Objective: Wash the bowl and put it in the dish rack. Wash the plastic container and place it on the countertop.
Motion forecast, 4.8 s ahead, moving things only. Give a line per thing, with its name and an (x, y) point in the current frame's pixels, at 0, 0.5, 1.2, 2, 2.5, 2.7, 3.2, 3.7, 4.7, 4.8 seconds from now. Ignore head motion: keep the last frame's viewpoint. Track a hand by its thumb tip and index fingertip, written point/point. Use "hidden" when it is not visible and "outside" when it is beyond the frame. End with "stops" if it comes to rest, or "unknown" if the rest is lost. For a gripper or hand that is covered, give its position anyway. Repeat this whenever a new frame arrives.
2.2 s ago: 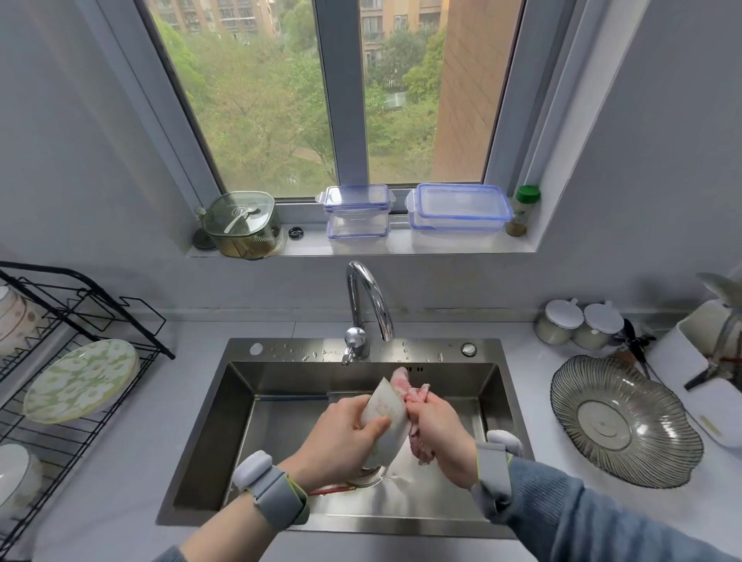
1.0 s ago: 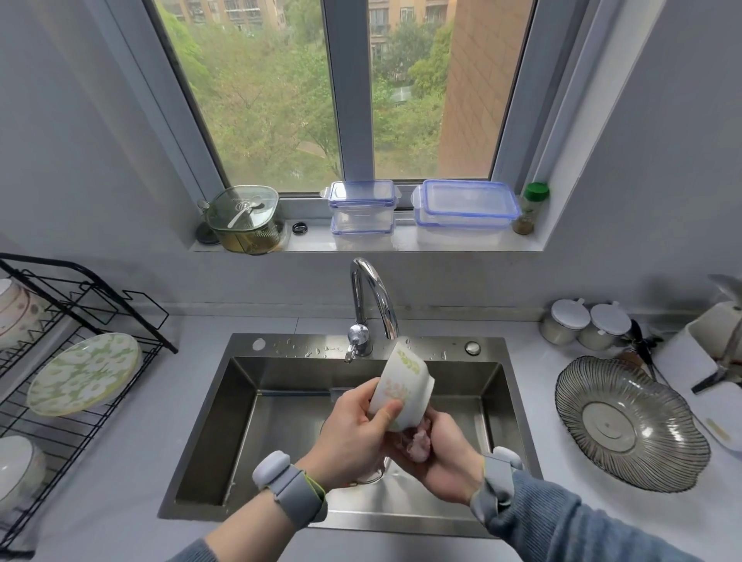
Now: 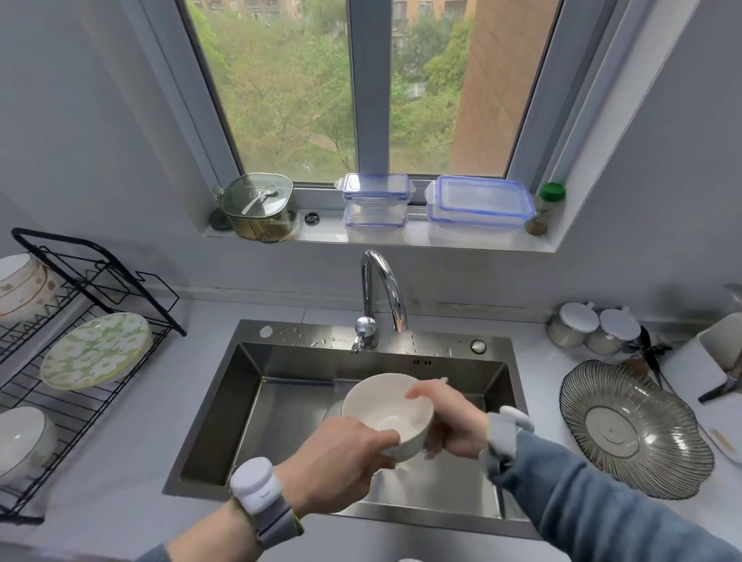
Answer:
white ceramic bowl: (388, 414) (354, 404) (291, 405) (232, 377) (210, 410) (188, 404) (97, 416) (49, 433) (29, 450) (29, 450)
pink dishcloth: (434, 438) (400, 391) (283, 368) (203, 406) (170, 432) (148, 423) (119, 417) (125, 428) (276, 437) (301, 438)
left hand: (390, 453)/(380, 453) (331, 414)/(328, 394) (230, 416)/(254, 388) (136, 395)/(152, 371) (100, 418)/(92, 386) (110, 440)/(125, 420) (16, 456)/(41, 440) outside/(19, 435) (217, 408)/(225, 392) (247, 418)/(255, 404)
right hand: (404, 400)/(403, 402) (383, 410)/(371, 387) (282, 396)/(271, 347) (199, 354)/(202, 385) (170, 403)/(171, 407) (139, 400)/(146, 406) (106, 410)/(110, 410) (114, 420)/(119, 417) (268, 443)/(271, 437) (297, 448)/(295, 442)

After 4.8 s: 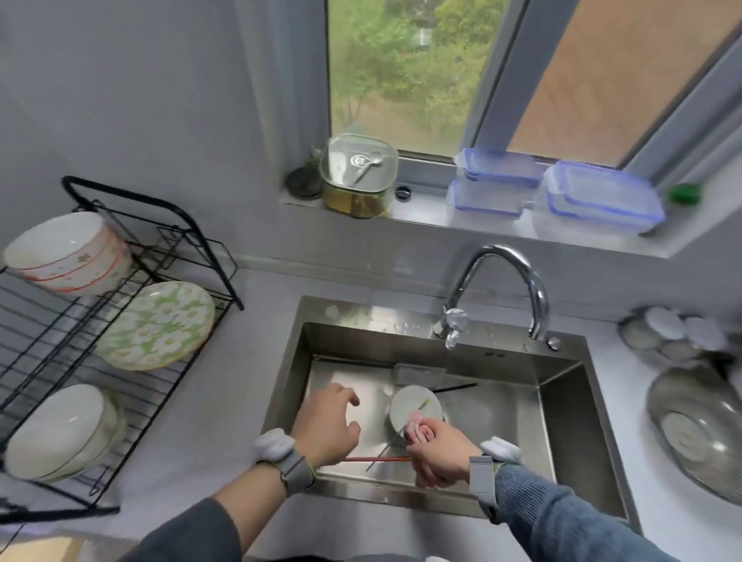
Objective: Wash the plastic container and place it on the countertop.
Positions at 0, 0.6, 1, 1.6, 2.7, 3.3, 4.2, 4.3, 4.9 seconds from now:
pink dishcloth: (419, 443) (482, 415) (471, 403) (476, 425) (516, 457) (511, 438) (484, 418) (484, 416) (494, 427)
clear plastic container: (419, 375) (419, 375) (425, 372) (442, 386) (452, 416) (471, 415) (482, 423) (481, 423) (500, 422)
left hand: (354, 417)/(356, 399) (411, 396)/(399, 378) (420, 380)/(402, 361) (430, 391)/(428, 389) (464, 430)/(437, 397) (488, 418)/(452, 397) (497, 416)/(479, 399) (496, 415)/(481, 403) (510, 417)/(493, 396)
right hand: (416, 453)/(413, 446) (485, 433)/(479, 429) (473, 411)/(467, 414) (470, 389)/(475, 414) (511, 439)/(509, 452) (507, 425)/(500, 431) (483, 425)/(471, 420) (490, 429)/(483, 432) (499, 437)/(492, 437)

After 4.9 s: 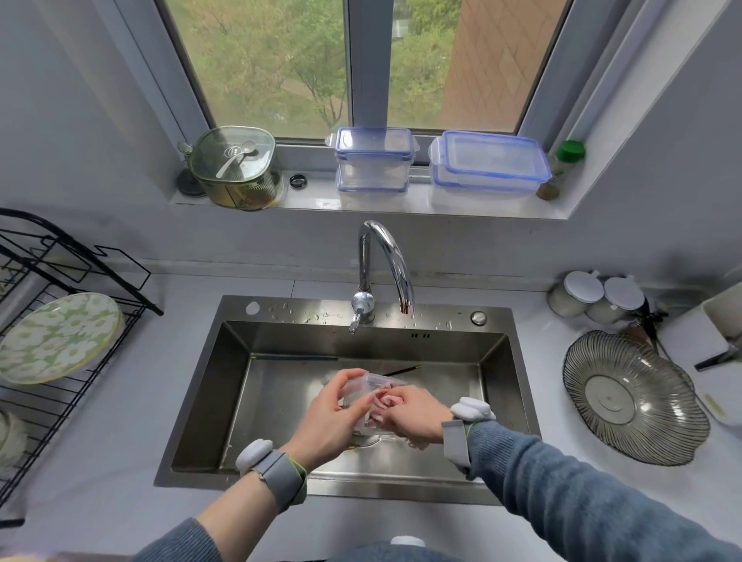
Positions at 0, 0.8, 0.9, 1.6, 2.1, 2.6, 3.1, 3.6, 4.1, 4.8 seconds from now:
pink dishcloth: (380, 406) (364, 384) (361, 379) (366, 382) (391, 364) (399, 363) (407, 345) (373, 360) (354, 374) (379, 351)
clear plastic container: (371, 400) (364, 379) (374, 372) (358, 385) (344, 374) (360, 393) (367, 385) (353, 398) (358, 356) (362, 402)
left hand: (377, 393)/(371, 375) (359, 376)/(359, 362) (353, 371)/(357, 363) (366, 377)/(366, 362) (316, 358)/(323, 358) (364, 385)/(339, 377) (353, 369)/(354, 387) (352, 361)/(383, 402) (345, 349)/(379, 374) (361, 366)/(376, 411)
right hand: (383, 416)/(380, 416) (364, 391)/(361, 399) (363, 391)/(358, 399) (369, 386)/(368, 401) (411, 366)/(390, 358) (397, 371)/(399, 361) (398, 352)/(401, 351) (373, 382)/(361, 368) (365, 407)/(351, 398) (377, 379)/(367, 371)

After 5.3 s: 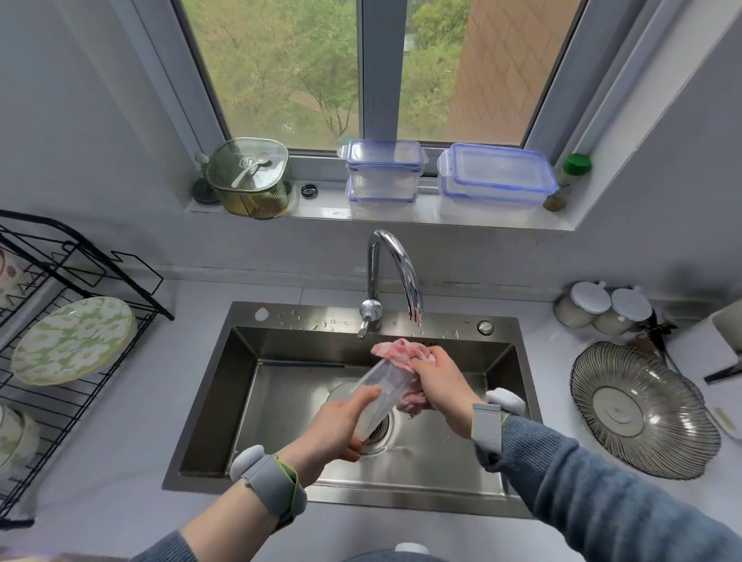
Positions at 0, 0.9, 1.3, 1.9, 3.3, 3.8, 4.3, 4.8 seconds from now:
pink dishcloth: (406, 366) (381, 384) (371, 394) (369, 403) (417, 388) (410, 384) (398, 361) (393, 357)
clear plastic container: (378, 396) (372, 394) (378, 390) (381, 394) (370, 396) (358, 387) (351, 372) (365, 389)
left hand: (380, 384)/(374, 409) (376, 418)/(368, 363) (372, 423)/(368, 369) (368, 424)/(370, 369) (363, 428)/(360, 366) (363, 399)/(333, 381) (348, 368)/(346, 396) (373, 379)/(364, 399)
right hand: (411, 359)/(411, 360) (377, 390)/(378, 375) (364, 405)/(355, 389) (371, 422)/(366, 415) (421, 371)/(411, 375) (413, 379)/(404, 363) (389, 377)/(389, 350) (401, 380)/(386, 342)

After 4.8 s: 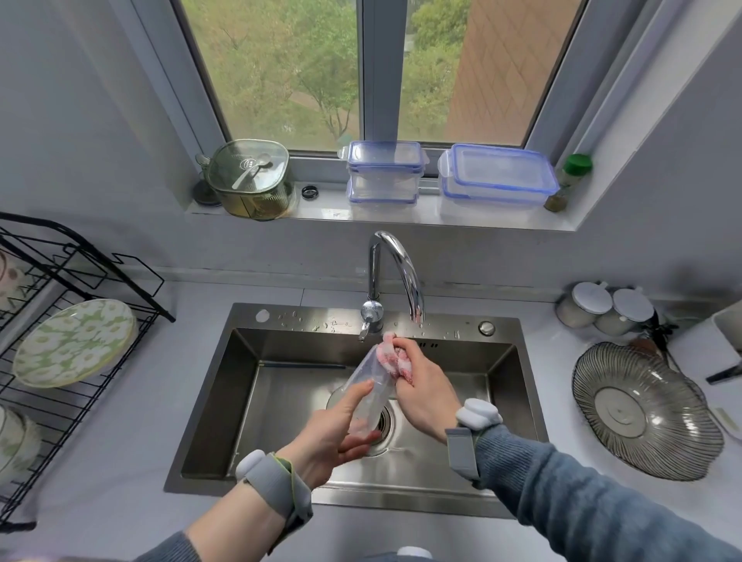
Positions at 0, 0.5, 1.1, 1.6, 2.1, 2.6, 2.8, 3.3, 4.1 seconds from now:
pink dishcloth: (394, 358) (385, 359) (368, 416) (402, 393) (388, 398) (395, 379) (387, 383) (360, 389) (284, 396)
clear plastic container: (366, 390) (369, 399) (355, 370) (382, 384) (354, 382) (371, 412) (366, 421) (318, 416) (179, 403)
left hand: (375, 381)/(365, 401) (369, 382)/(365, 405) (351, 356)/(355, 395) (380, 393)/(363, 396) (363, 408)/(328, 365) (366, 448)/(357, 381) (354, 455)/(360, 386) (310, 454)/(301, 386) (169, 435)/(137, 392)
right hand: (402, 381)/(387, 343) (396, 381)/(381, 349) (367, 418)/(358, 405) (404, 384)/(395, 379) (387, 387)/(382, 379) (402, 385)/(388, 378) (399, 399)/(384, 384) (347, 386)/(354, 398) (267, 392)/(283, 416)

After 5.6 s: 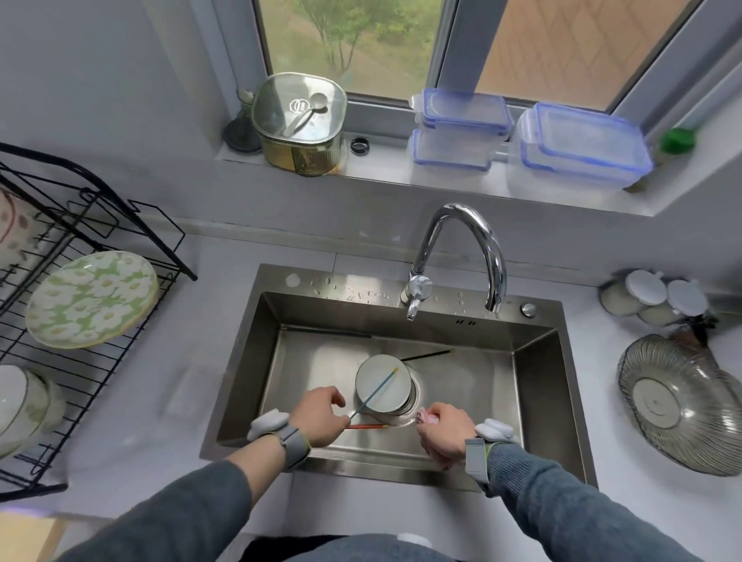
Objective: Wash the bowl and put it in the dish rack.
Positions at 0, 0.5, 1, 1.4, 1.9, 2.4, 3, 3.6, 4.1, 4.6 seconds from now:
pink dishcloth: (428, 422) (431, 392) (418, 386) (414, 414) (427, 415) (439, 428) (470, 391) (473, 380) (472, 378) (474, 372)
blue chopstick: (370, 397) (374, 393) (371, 444) (366, 430) (366, 448) stops
white ceramic bowl: (384, 384) (384, 384) (382, 385) (383, 387) (396, 381) (404, 380) (389, 378) (395, 376) (407, 379) (412, 373)
left hand: (347, 416)/(345, 402) (354, 415)/(356, 406) (321, 431)/(333, 430) (332, 426)/(339, 419) (382, 388)/(362, 379) (386, 396)/(389, 385) (368, 386)/(372, 388) (377, 374)/(383, 374) (398, 367)/(396, 356) (420, 359)/(403, 342)
right hand: (420, 426)/(426, 431) (422, 393)/(428, 398) (406, 386)/(413, 390) (409, 390)/(410, 397) (427, 389)/(423, 402) (433, 397)/(433, 412) (466, 392)/(466, 399) (473, 398)/(477, 386) (472, 394)/(475, 383) (474, 391)/(472, 379)

